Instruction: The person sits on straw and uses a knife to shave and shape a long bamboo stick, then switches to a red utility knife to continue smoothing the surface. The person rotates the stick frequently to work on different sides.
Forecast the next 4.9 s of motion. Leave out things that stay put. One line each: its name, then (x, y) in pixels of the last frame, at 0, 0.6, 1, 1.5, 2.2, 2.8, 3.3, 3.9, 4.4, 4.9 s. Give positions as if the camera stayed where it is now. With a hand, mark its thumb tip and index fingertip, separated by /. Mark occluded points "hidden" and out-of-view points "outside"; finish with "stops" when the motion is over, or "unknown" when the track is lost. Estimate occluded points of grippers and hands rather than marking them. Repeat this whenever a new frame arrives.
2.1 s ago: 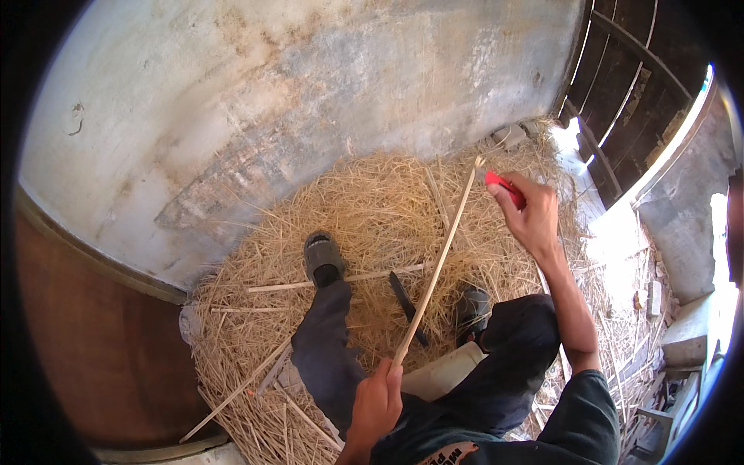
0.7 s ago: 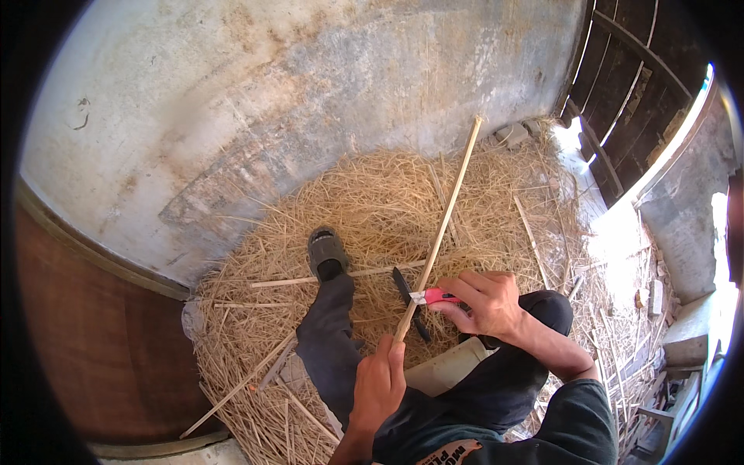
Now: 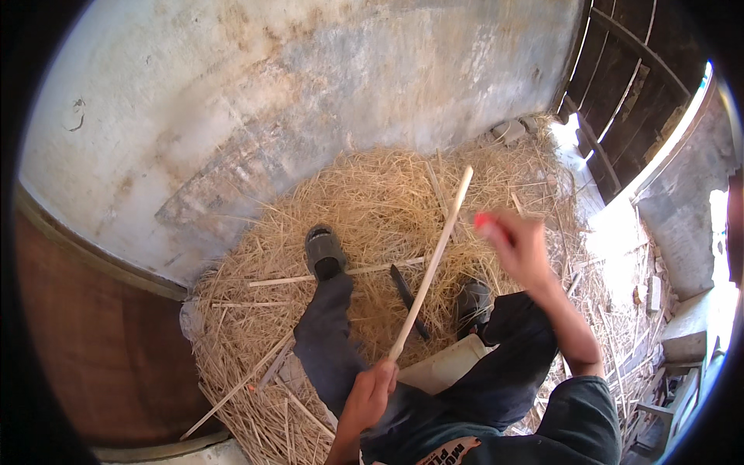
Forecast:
long bamboo strip: (431, 272) (442, 240) (437, 242) (407, 287) (439, 236) (448, 282) (433, 247) (437, 250) (442, 284) (429, 283)
red utility knife: (486, 223) (438, 292) (436, 289) (533, 154) (427, 308) (515, 175) (434, 312) (441, 294) (505, 204) (494, 192)
left hand: (388, 364)/(393, 381) (399, 340)/(407, 359) (394, 341)/(401, 366) (373, 378)/(385, 397) (402, 338)/(401, 351) (399, 373)/(398, 381) (395, 345)/(391, 358) (406, 345)/(394, 358) (402, 372)/(391, 386) (391, 380)/(387, 397)
right hand: (478, 233)/(478, 225) (431, 307)/(436, 290) (434, 298)/(439, 281) (525, 157)/(527, 157) (423, 320)/(429, 300) (507, 181)/(510, 176) (430, 322)/(437, 303) (433, 309)/(440, 292) (490, 209)/(498, 200) (500, 179)/(507, 173)

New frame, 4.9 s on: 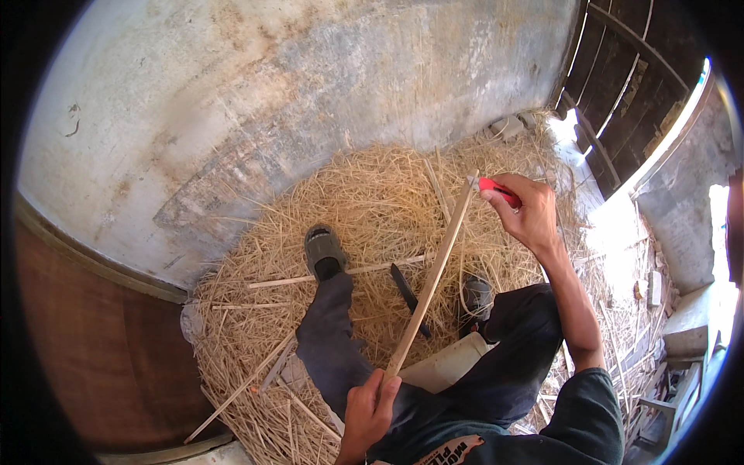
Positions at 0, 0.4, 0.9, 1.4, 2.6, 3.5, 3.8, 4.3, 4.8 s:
long bamboo strip: (431, 282) (408, 278) (441, 236) (446, 281) (442, 301) (423, 236) (435, 233) (434, 235) (426, 259)
red utility knife: (495, 189) (532, 180) (427, 313) (527, 183) (519, 163) (458, 270) (426, 308) (426, 301) (450, 229)
left hand: (394, 381)/(390, 397) (372, 371)/(384, 392) (397, 345)/(400, 360) (398, 377)/(396, 389) (396, 384)/(392, 393) (384, 343)/(402, 358) (395, 343)/(403, 358) (395, 345)/(401, 356) (385, 361)/(394, 374)
right hand: (502, 176)/(508, 170) (528, 188)/(528, 186) (427, 323)/(434, 300) (510, 191)/(511, 185) (512, 171)/(514, 169) (456, 282)/(455, 265) (426, 320)/(431, 296) (426, 312)/(434, 290) (438, 252)/(439, 233)

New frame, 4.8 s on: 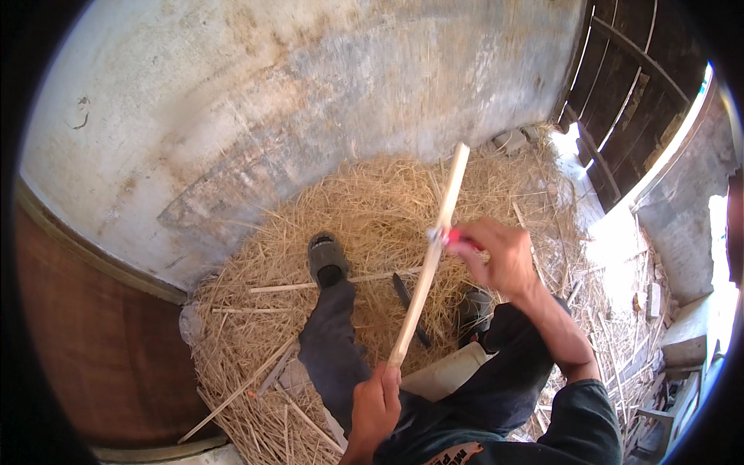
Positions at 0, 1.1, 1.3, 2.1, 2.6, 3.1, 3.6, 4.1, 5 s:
long bamboo strip: (429, 267) (457, 265) (456, 257) (433, 224) (426, 235) (437, 285) (410, 272) (437, 252) (441, 270)
red utility knife: (455, 238) (494, 217) (492, 215) (433, 302) (434, 295) (491, 204) (491, 218) (429, 322) (468, 265)
left hand: (387, 366)/(395, 380) (416, 352)/(420, 345) (416, 347)/(424, 342) (409, 323)/(409, 315) (404, 333)/(406, 326) (404, 375)/(410, 371) (380, 363)/(394, 360) (400, 349)/(402, 340) (407, 362)/(405, 358)
right hand: (443, 260)/(444, 242) (474, 220)/(460, 217) (478, 218)/(464, 215) (434, 315)/(440, 290) (437, 303)/(443, 282) (494, 198)/(498, 187) (486, 230)/(489, 224) (427, 335)/(433, 310) (467, 267)/(474, 252)

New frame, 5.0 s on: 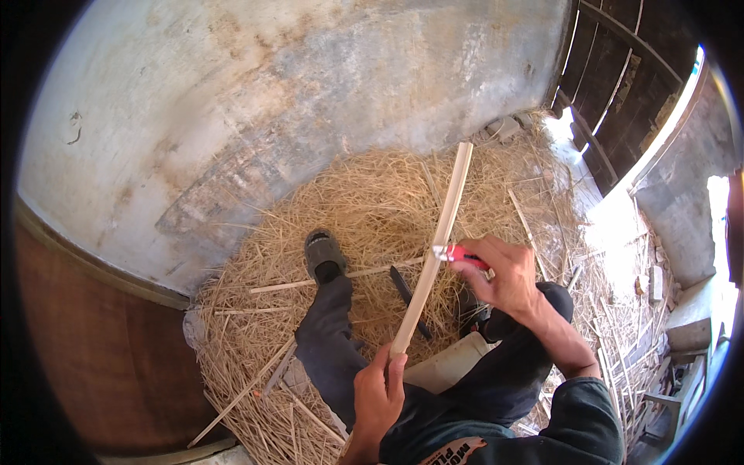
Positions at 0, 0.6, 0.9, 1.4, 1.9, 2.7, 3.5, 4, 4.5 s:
long bamboo strip: (434, 260) (422, 254) (437, 241) (436, 237) (448, 274) (437, 244) (441, 242) (466, 280) (443, 247)
red utility knife: (459, 255) (451, 284) (427, 317) (428, 315) (499, 208) (440, 314) (426, 328) (513, 220) (429, 333)
left hand: (403, 355)/(401, 350) (393, 350)/(395, 342) (410, 334)/(404, 323) (411, 329)/(404, 319) (415, 360)/(407, 351) (405, 340)/(408, 328) (410, 338)/(415, 340) (415, 367)/(426, 373) (416, 341)/(411, 338)
right hand: (459, 257)/(465, 241) (447, 290)/(450, 274) (423, 331)/(430, 308) (425, 325)/(433, 304) (496, 205)/(498, 197) (436, 326)/(441, 305) (423, 340)/(428, 318) (504, 229)/(508, 221) (425, 345)/(429, 323)

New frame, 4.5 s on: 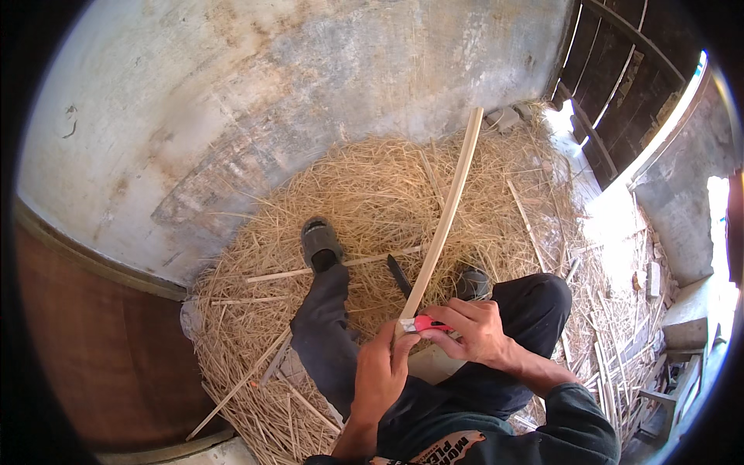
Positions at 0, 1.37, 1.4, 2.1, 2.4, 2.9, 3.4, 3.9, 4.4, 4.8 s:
long bamboo strip: (441, 235) (426, 248) (429, 245) (436, 246) (447, 278) (430, 246) (437, 236) (434, 246) (429, 302) (413, 240)
red utility knife: (427, 323) (465, 266) (456, 280) (446, 282) (503, 203) (460, 270) (430, 308) (440, 292) (534, 151) (483, 211)
left hand: (413, 331)/(408, 327) (397, 341)/(406, 345) (399, 339)/(407, 342) (407, 335)/(408, 339) (411, 361)/(406, 366) (405, 335)/(399, 338) (412, 327)/(404, 328) (407, 337)/(400, 341) (390, 383)/(389, 383) (378, 337)/(399, 353)
right hand: (423, 335)/(426, 313) (456, 273)/(458, 261) (448, 286)/(451, 273) (440, 289)/(447, 273) (497, 205)/(502, 198) (456, 278)/(457, 264) (425, 319)/(429, 300) (437, 297)/(445, 278) (525, 155)/(531, 155) (467, 218)/(464, 205)

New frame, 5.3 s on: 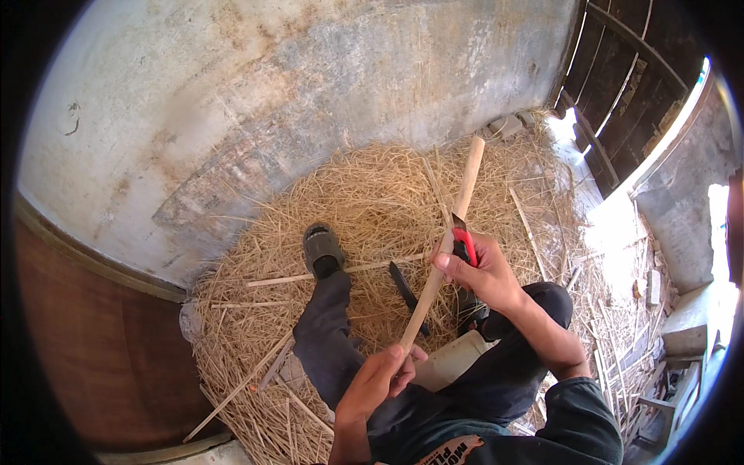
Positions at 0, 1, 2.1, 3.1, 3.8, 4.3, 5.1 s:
long bamboo strip: (443, 257) (447, 253) (435, 250) (439, 286) (410, 250) (432, 241) (442, 275)
red utility knife: (464, 241) (483, 237) (438, 306) (502, 200) (446, 300) (420, 328) (490, 228)
left hand: (396, 343)/(422, 362) (409, 346)/(395, 325) (406, 342)/(394, 320) (402, 380)/(388, 362) (385, 348)/(378, 333) (407, 338)/(397, 317) (408, 366)/(398, 350)
right hand: (437, 258)/(432, 260) (465, 244)/(450, 231) (433, 316)/(440, 292) (496, 202)/(502, 188) (443, 309)/(445, 288) (417, 338)/(421, 314) (484, 229)/(487, 216)

